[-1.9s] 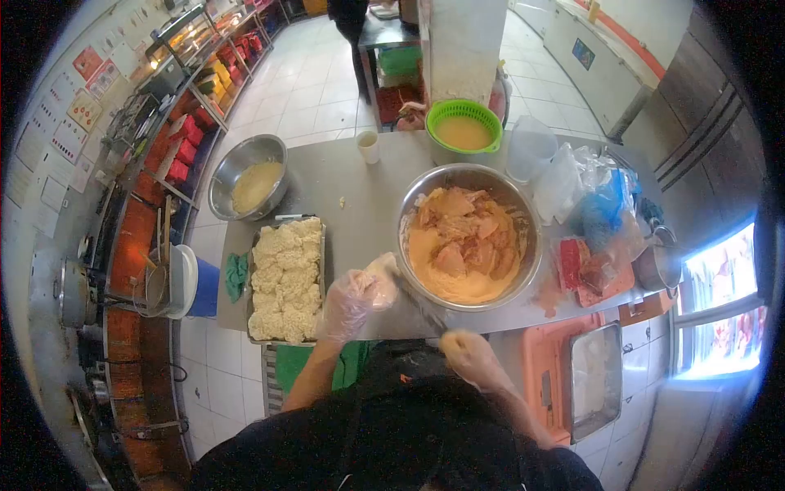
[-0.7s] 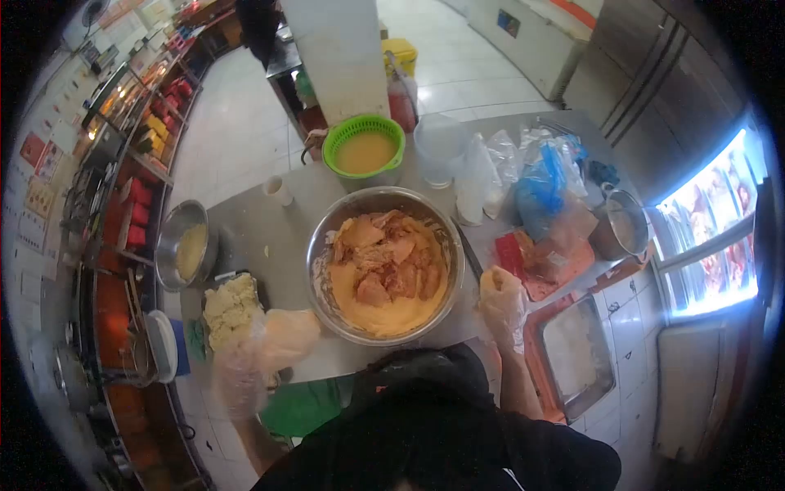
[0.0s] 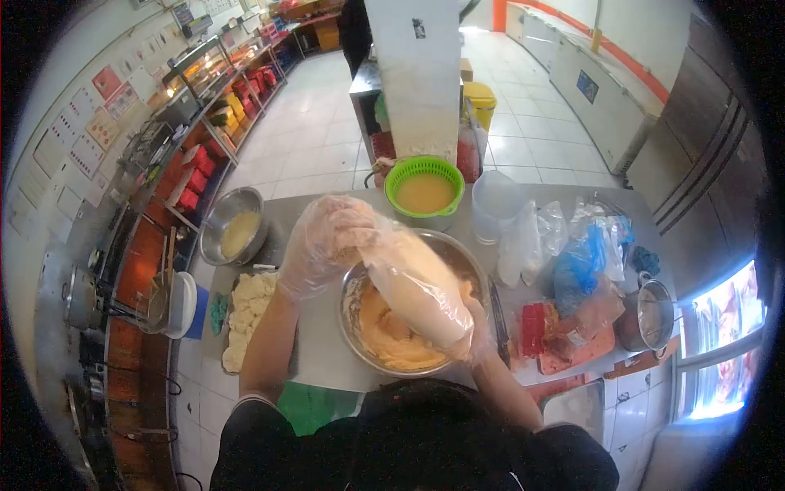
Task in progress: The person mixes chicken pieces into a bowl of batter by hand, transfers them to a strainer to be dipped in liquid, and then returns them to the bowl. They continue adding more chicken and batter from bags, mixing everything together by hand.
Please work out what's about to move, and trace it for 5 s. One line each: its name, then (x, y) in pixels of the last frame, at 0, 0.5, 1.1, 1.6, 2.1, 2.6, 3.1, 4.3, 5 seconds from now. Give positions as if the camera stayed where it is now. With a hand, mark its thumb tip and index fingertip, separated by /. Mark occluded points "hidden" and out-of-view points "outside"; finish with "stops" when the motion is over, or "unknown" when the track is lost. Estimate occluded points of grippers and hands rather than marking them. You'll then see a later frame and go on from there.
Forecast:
clear plastic bag of orange batter mix: (418, 287) (461, 290) (435, 259) (466, 292) (439, 299) (422, 281) (296, 308) (310, 324) (310, 324)
left hand: (369, 247)/(381, 232) (398, 281)/(402, 277) (392, 249)/(386, 243) (420, 277)/(420, 271) (392, 259)/(391, 261) (399, 210)/(397, 210) (244, 259)/(244, 252) (314, 486)/(317, 487) outside
right hand: (473, 280)/(426, 281) (463, 315)/(504, 276) (426, 279)/(442, 246) (470, 289)/(489, 267) (478, 318)/(476, 306) (452, 297)/(426, 291) (325, 317)/(302, 322) (286, 432)/(290, 442) (265, 450)/(269, 449)

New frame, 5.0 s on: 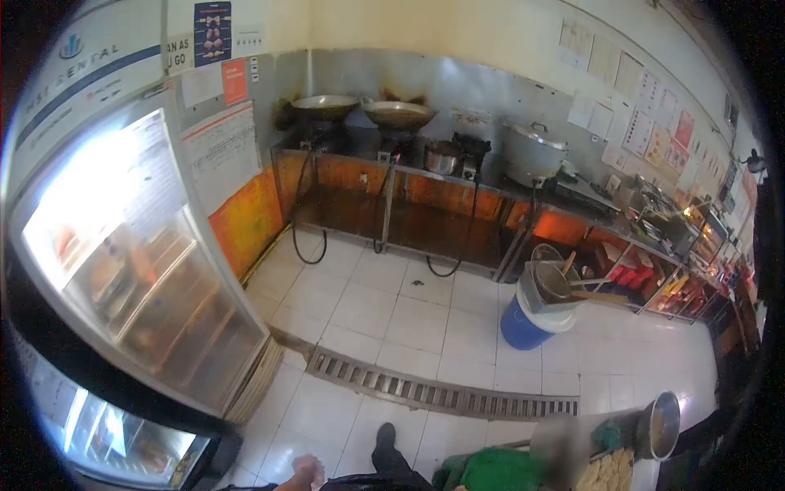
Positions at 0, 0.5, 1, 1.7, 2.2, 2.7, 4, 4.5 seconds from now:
left hand: (316, 458)/(313, 461) (323, 341)/(322, 340) (373, 199)/(375, 203) (384, 157)/(388, 163) (392, 182)/(389, 187) (436, 252)/(430, 257) outside unknown
right hand: (446, 476)/(448, 481) (444, 355)/(449, 356) (436, 318)/(441, 321) (455, 249)/(451, 252) (379, 284)/(379, 289) (346, 328)/(344, 333) outside unknown

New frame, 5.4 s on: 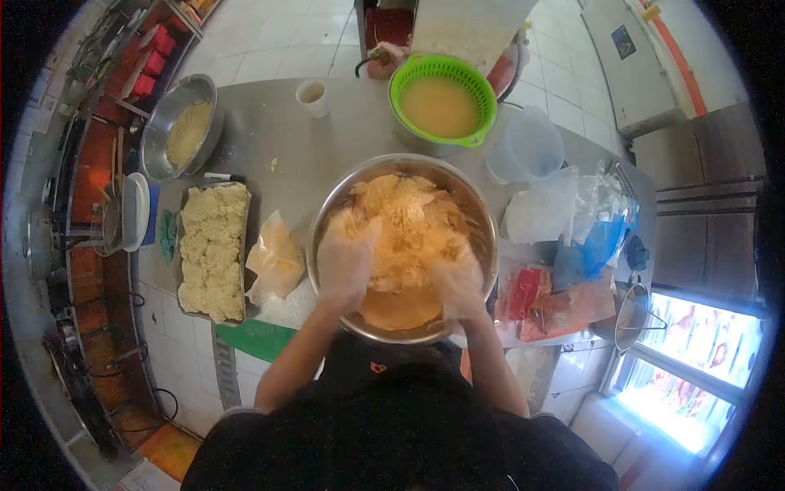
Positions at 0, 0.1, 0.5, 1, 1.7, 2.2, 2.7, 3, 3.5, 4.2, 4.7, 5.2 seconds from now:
left hand: (368, 221)/(356, 212) (382, 211)/(364, 194) (391, 218)/(393, 200) (373, 206)/(369, 216) (366, 233)/(371, 243) (361, 223)/(392, 220) (384, 229)/(368, 229) (383, 214)/(393, 196) (365, 237)/(369, 247) (365, 239)/(357, 239) (376, 196)/(377, 196) (363, 261)/(364, 261)
right hand: (432, 258)/(440, 244) (436, 243)/(448, 227) (440, 229)/(436, 220) (423, 209)/(419, 208) (441, 250)/(437, 244) (452, 238)/(423, 230) (425, 218)/(439, 217) (437, 184)/(418, 193) (438, 239)/(442, 250) (446, 251)/(443, 242) (409, 204)/(406, 197) (444, 265)/(448, 246)

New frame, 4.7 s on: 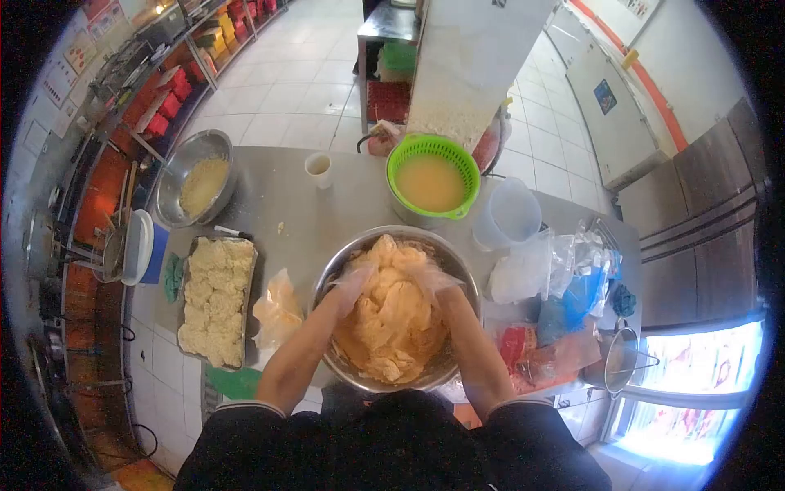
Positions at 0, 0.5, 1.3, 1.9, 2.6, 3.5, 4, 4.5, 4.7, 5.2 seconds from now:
left hand: (372, 263)/(373, 263) (359, 318)/(360, 320) (348, 305)/(369, 314) (336, 294)/(368, 293) (383, 260)/(387, 264) (370, 288)/(389, 300) (364, 276)/(360, 290) (366, 275)/(373, 270) (361, 313)/(358, 302) (359, 303)/(369, 315)
right hand: (401, 270)/(398, 264) (432, 323)/(436, 307) (433, 311)/(419, 312) (409, 309)/(402, 298) (410, 261)/(406, 266) (414, 303)/(392, 302) (421, 278)/(427, 277) (406, 276)/(406, 278) (412, 333)/(409, 311) (422, 292)/(409, 299)

